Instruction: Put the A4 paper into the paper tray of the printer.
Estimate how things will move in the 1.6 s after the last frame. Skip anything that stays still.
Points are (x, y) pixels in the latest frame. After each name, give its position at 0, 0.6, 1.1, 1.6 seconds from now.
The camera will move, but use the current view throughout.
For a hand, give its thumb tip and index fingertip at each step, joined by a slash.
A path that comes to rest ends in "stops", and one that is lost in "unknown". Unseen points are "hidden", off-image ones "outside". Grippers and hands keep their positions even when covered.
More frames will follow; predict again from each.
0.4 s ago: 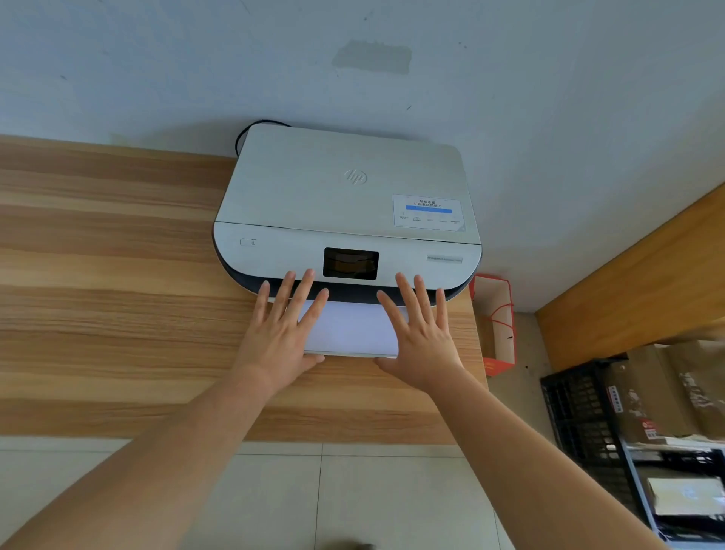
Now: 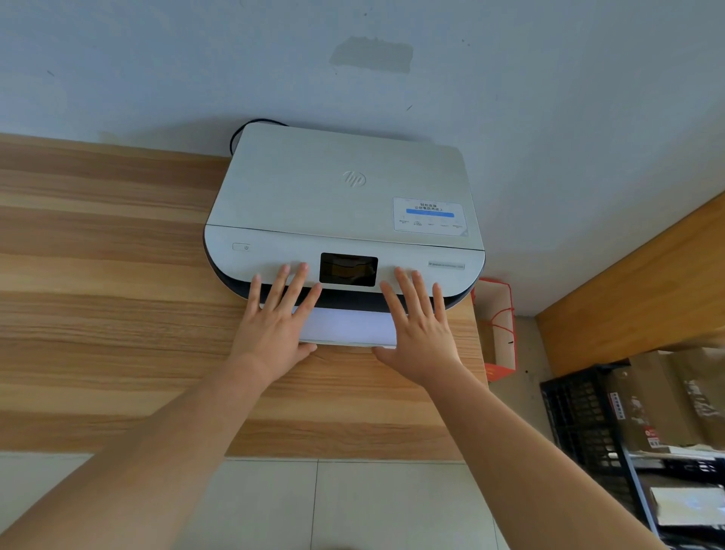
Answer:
printer paper tray loaded with white paper: (347, 329) (347, 322) (348, 316) (348, 311)
left hand: (314, 345)/(316, 281) (305, 332)/(310, 285) (299, 315)/(309, 281) (300, 304)/(311, 279)
right hand: (375, 346)/(388, 280) (380, 334)/(391, 283) (385, 323)/(392, 282) (390, 310)/(389, 278)

